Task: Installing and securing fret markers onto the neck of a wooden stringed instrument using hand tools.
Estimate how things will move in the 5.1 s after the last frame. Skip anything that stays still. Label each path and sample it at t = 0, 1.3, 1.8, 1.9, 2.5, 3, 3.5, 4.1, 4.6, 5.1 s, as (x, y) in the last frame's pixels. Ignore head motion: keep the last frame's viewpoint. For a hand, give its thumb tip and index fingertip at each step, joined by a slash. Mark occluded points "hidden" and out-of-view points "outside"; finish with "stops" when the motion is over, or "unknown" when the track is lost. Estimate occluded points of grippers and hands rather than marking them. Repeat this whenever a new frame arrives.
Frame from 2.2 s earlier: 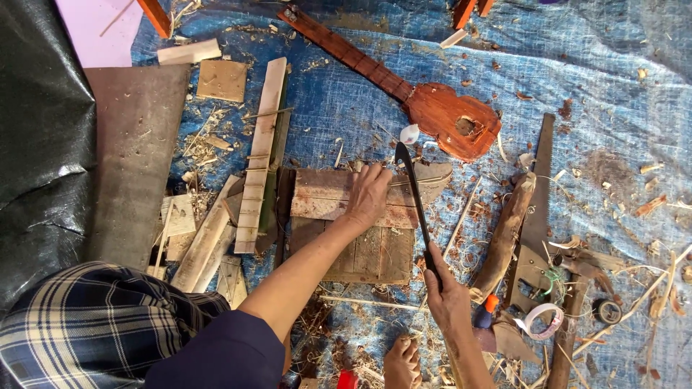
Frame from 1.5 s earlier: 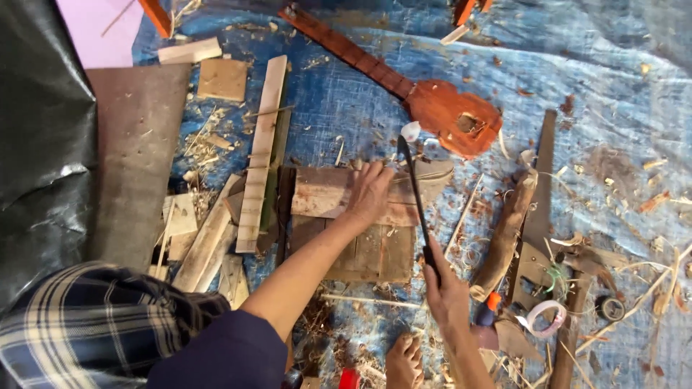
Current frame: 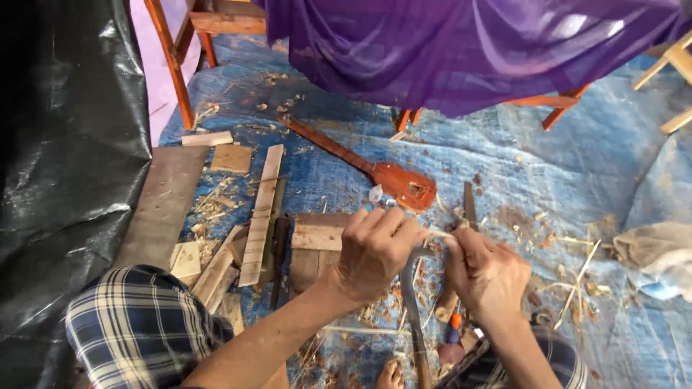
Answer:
curved sickle knife with wooden handle: (414, 316) (414, 316) (414, 316) (414, 316) (414, 316) (414, 316) (406, 313) (405, 290) (482, 183) (373, 189)
short bamboo fret piece: (438, 233) (425, 286) (575, 275) (562, 278) (427, 265) (423, 251) (360, 222) (346, 228) (351, 226) (355, 224)
thin bamboo strip offcut: hidden hidden (426, 320) (421, 362) (424, 367) (424, 367) (424, 367) hidden hidden hidden
left hand: (427, 224)/(406, 236) (411, 275)/(399, 278) (428, 327)/(431, 319) (440, 337)/(438, 328) (426, 269)/(430, 263) (426, 261)/(425, 249) (361, 230)/(360, 223) (346, 240)/(346, 233) (344, 233)/(348, 231) (346, 228)/(354, 225)
right hand: (452, 231)/(455, 253) (432, 284)/(452, 308) (586, 282)/(578, 264) (576, 284)/(567, 271) (434, 270)/(425, 267) (437, 363)/(427, 345) (408, 338)/(426, 331) (425, 308)/(429, 291) (522, 206)/(510, 195) (404, 285)/(404, 256)

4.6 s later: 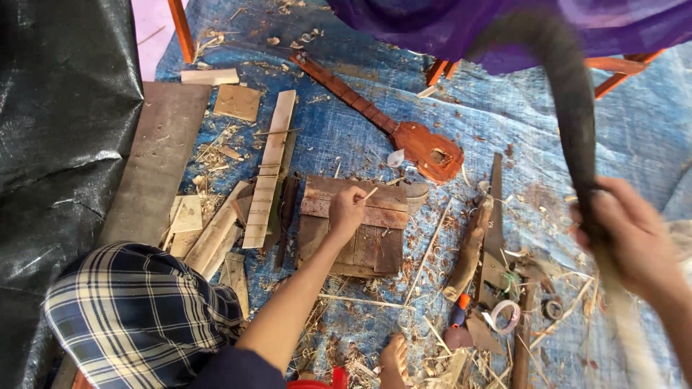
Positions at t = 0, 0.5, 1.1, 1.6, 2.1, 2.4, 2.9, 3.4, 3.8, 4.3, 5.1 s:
curved sickle knife with wooden handle: (585, 189) (432, 186) (409, 189) (411, 189) (412, 191) (424, 167) (413, 183) (414, 186) (418, 183) (426, 176) (427, 169)
right hand: (590, 204)/(574, 187) (421, 263)/(425, 233) (401, 261)/(402, 238) (402, 260)/(403, 238) (401, 260)/(401, 238) (407, 253)/(409, 230) (400, 255)/(400, 233) (399, 257)/(399, 236) (399, 257)/(400, 236) (405, 259)/(405, 237) (400, 255)/(401, 230)

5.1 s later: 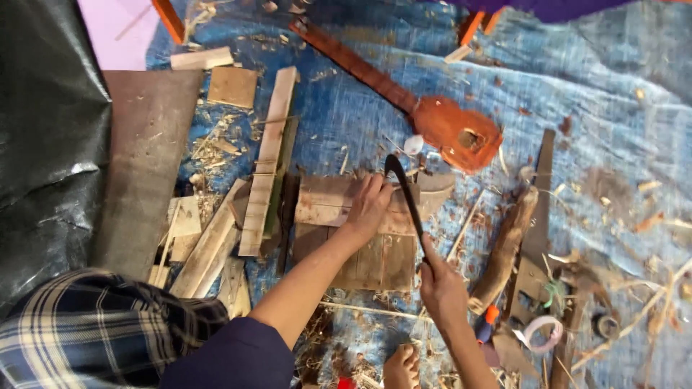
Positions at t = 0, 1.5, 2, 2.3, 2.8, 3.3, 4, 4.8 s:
curved sickle knife with wooden handle: (421, 236) (414, 238) (411, 234) (447, 234) (419, 244) (435, 223) (413, 233) (440, 327)
short bamboo fret piece: (396, 187) (391, 183) (391, 184) (392, 184) (394, 181) (395, 181) (392, 180) (419, 222)
left hand: (386, 191)/(392, 185) (377, 188)/(384, 185) (378, 187)/(384, 183) (377, 187)/(384, 183) (376, 188)/(385, 184) (379, 187)/(387, 184) (372, 190)/(384, 183) (420, 240)/(432, 204)
right hand: (425, 262)/(426, 233) (413, 261)/(418, 232) (413, 264)/(417, 231) (436, 267)/(455, 232) (418, 273)/(426, 240) (429, 264)/(437, 231) (418, 266)/(421, 234) (463, 324)/(476, 308)

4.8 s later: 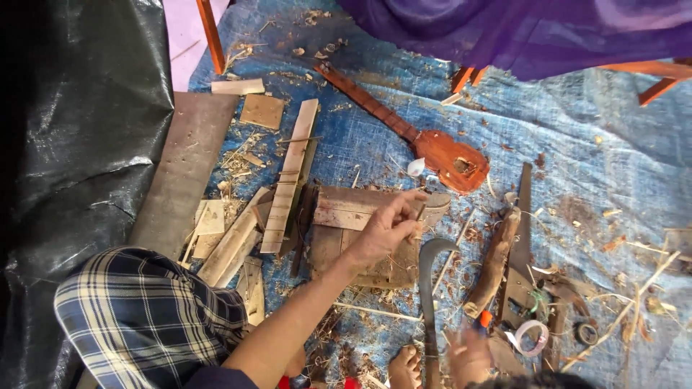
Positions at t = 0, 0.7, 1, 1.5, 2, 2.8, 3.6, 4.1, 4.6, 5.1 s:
pale wooden fretboard with bamboo frets: (290, 175) (290, 175) (290, 175) (295, 171) (308, 146) (501, 156) (509, 168) (524, 176) (513, 178) (525, 186)
short bamboo fret piece: (419, 212) (485, 287) (445, 275) (491, 238) (504, 237) (443, 237) (446, 252) (450, 258) (443, 257) (477, 244)
left hand: (420, 227)/(430, 196) (474, 304)/(496, 279) (434, 282)/(447, 267) (291, 216)/(259, 206) (310, 203)/(308, 190) (445, 261)/(447, 230) (437, 248)/(453, 266) (446, 257)/(464, 276) (454, 272)/(460, 250) (459, 276)/(464, 238)
right hand: (452, 337)/(464, 322) (494, 277)/(498, 268) (454, 273)/(453, 259) (511, 252)/(512, 247) (521, 250)/(521, 245) (468, 249)/(474, 241) (463, 258)/(474, 251) (465, 263)/(462, 261) (466, 262)/(467, 263) (497, 262)/(500, 264)

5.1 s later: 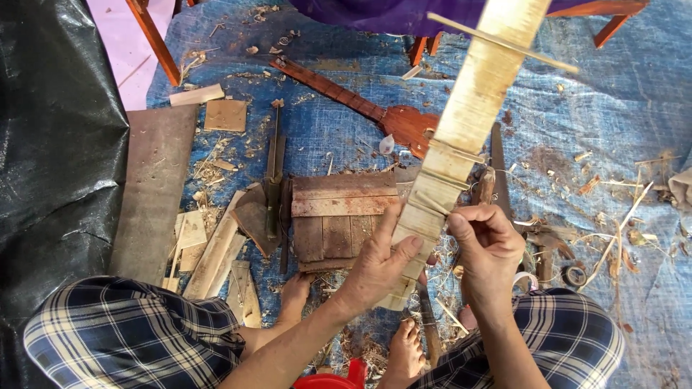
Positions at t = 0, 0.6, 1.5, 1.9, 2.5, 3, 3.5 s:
pale wooden fretboard with bamboo frets: (460, 138) (465, 151) (431, 163) (424, 162) (413, 174) (347, 160) (348, 183)
short bamboo fret piece: (432, 203) (424, 218) (412, 231) (412, 231) hidden hidden hidden
left hand: (417, 233)/(419, 199) (418, 246)/(422, 216) (402, 222)/(400, 200) (400, 222)/(409, 214) (398, 216)/(402, 209) (345, 203)/(346, 193) (351, 226)/(345, 211)
right hand: (453, 216)/(456, 218) (439, 223)/(443, 220) (420, 231)/(426, 234) (446, 216)/(435, 220) (429, 226)/(428, 231) (456, 264)/(456, 262) (435, 277)/(436, 276)

